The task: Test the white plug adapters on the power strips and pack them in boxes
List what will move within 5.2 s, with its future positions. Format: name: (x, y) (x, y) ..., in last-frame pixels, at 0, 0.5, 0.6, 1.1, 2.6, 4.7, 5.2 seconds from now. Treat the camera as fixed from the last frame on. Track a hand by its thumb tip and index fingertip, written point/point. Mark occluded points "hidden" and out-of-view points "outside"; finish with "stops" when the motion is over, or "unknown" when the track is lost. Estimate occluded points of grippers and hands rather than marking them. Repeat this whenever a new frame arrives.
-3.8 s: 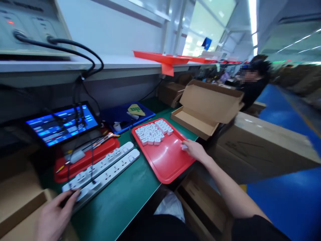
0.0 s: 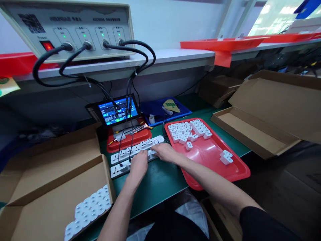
black test cable: (120, 144) (118, 143) (117, 144) (121, 137) (139, 133) stops
black test cable: (132, 141) (132, 139) (131, 140) (149, 128) (151, 131) stops
white plug adapter: (123, 169) (123, 169) (123, 169) (123, 169) (134, 162) hidden hidden
white plug adapter: (130, 165) (130, 165) (130, 165) hidden (145, 158) hidden hidden
white plug adapter: hidden hidden hidden hidden hidden (188, 142) (206, 142)
left hand: (145, 157)/(148, 155) (121, 164)/(118, 162) (120, 165)/(118, 162) (128, 160)/(128, 164) (139, 158)/(140, 153) unknown
right hand: (157, 153)/(153, 152) (135, 163)/(133, 157) (130, 164)/(130, 160) (154, 148)/(155, 149) (144, 155)/(146, 155) (189, 146)/(189, 141) (208, 139)/(203, 134)

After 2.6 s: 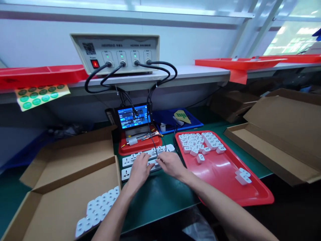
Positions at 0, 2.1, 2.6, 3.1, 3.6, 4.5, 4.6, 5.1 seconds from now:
black test cable: (149, 133) (149, 133) (149, 133) (149, 133) (149, 133) (149, 133) (149, 133) (139, 139)
white plug adapter: hidden (188, 147) (186, 142) (179, 156) (123, 171) (130, 171) (130, 171) (133, 171)
white plug adapter: hidden (199, 154) (219, 155) (199, 154) (143, 167) stops
right hand: (157, 160)/(158, 161) (201, 158)/(202, 152) (224, 152)/(218, 146) (203, 153)/(196, 147) (150, 169)/(143, 167) (167, 156)/(169, 158) (167, 156)/(168, 157) (158, 160)/(158, 160)

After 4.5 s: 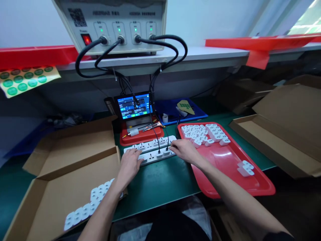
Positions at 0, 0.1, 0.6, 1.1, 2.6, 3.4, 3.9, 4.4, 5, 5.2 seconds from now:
black test cable: (155, 133) (155, 133) (141, 130) (133, 136) stops
black test cable: (166, 131) (167, 131) (162, 129) (149, 132) stops
white plug adapter: (160, 155) (160, 155) hidden hidden (160, 151) (114, 170) hidden hidden hidden hidden
white plug adapter: (167, 153) (167, 153) hidden hidden (167, 148) (119, 167) hidden hidden hidden hidden
white plug adapter: hidden hidden hidden hidden hidden hidden (200, 140) (200, 140) (176, 160) (157, 158)
white plug adapter: hidden hidden hidden hidden hidden hidden hidden (208, 141) (191, 163) (179, 168)
left hand: (143, 158)/(144, 153) (152, 154)/(152, 150) (145, 151)/(146, 154) (134, 157)/(134, 161) (158, 157)/(162, 152) (119, 171)/(117, 164) unknown
right hand: (169, 147)/(171, 150) (169, 148)/(170, 149) (161, 151)/(160, 152) (144, 156)/(144, 156) (168, 150)/(166, 147) (167, 159)/(163, 154) (210, 142)/(206, 138) (208, 144)/(207, 138) (190, 160)/(186, 153) (181, 169)/(175, 163)

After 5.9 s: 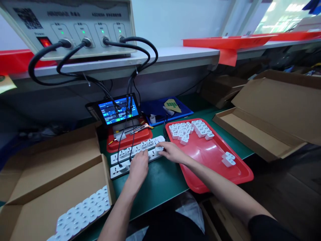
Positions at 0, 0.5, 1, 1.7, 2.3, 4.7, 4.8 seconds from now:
black test cable: (119, 144) (119, 144) (119, 145) (132, 137) (141, 134) stops
black test cable: (133, 139) (133, 139) (133, 139) (152, 131) stops
left hand: (146, 158)/(147, 153) (145, 158)/(149, 153) (121, 165)/(118, 163) (139, 156)/(141, 160) (146, 153)/(148, 155) (132, 177)/(133, 170) (151, 175)/(150, 167)
right hand: (160, 152)/(156, 147) (157, 154)/(153, 151) (138, 162)/(136, 156) (156, 149)/(156, 150) (155, 151)/(156, 151) (183, 143)/(185, 136) (184, 146)/(184, 136)

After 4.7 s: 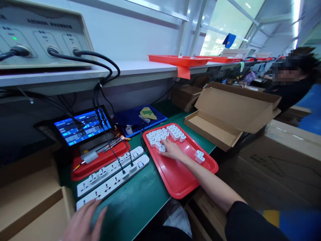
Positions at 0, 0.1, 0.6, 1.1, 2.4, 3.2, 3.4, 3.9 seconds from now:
black test cable: (114, 153) (114, 153) (114, 153) (114, 153) (114, 153) (82, 170) (83, 171) (85, 173)
black test cable: (127, 147) (127, 147) (127, 147) (127, 147) (126, 149) (108, 159) stops
white plug adapter: (159, 145) (159, 145) (158, 164) (106, 201) hidden (91, 201) stops
white plug adapter: (162, 149) (162, 151) (162, 167) (133, 203) (104, 193) stops
left hand: (104, 211)/(105, 201) (128, 199)/(128, 189) (159, 169)/(157, 159) (100, 209)/(101, 199) (111, 186)/(112, 181) (87, 199)/(88, 203) stops
right hand: (161, 152)/(162, 144) (162, 154)/(161, 145) (162, 170)/(159, 160) (133, 208)/(126, 201) (128, 168)/(133, 169) (105, 189)/(106, 189) stops

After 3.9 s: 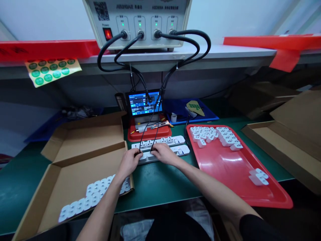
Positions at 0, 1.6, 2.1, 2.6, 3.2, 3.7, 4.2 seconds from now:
white plug adapter: hidden hidden hidden (199, 133) (197, 132) (175, 153) (165, 152)
white plug adapter: hidden (203, 142) (203, 142) (206, 139) (233, 156) (194, 147) (175, 150)
left hand: (142, 153)/(142, 157) (157, 162)/(150, 150) unknown
right hand: (152, 152)/(152, 152) (165, 161)/(160, 155) (181, 156)/(177, 154) (206, 141)/(207, 136) (233, 154)/(225, 146) (192, 150)/(188, 142) (177, 151)/(172, 146)

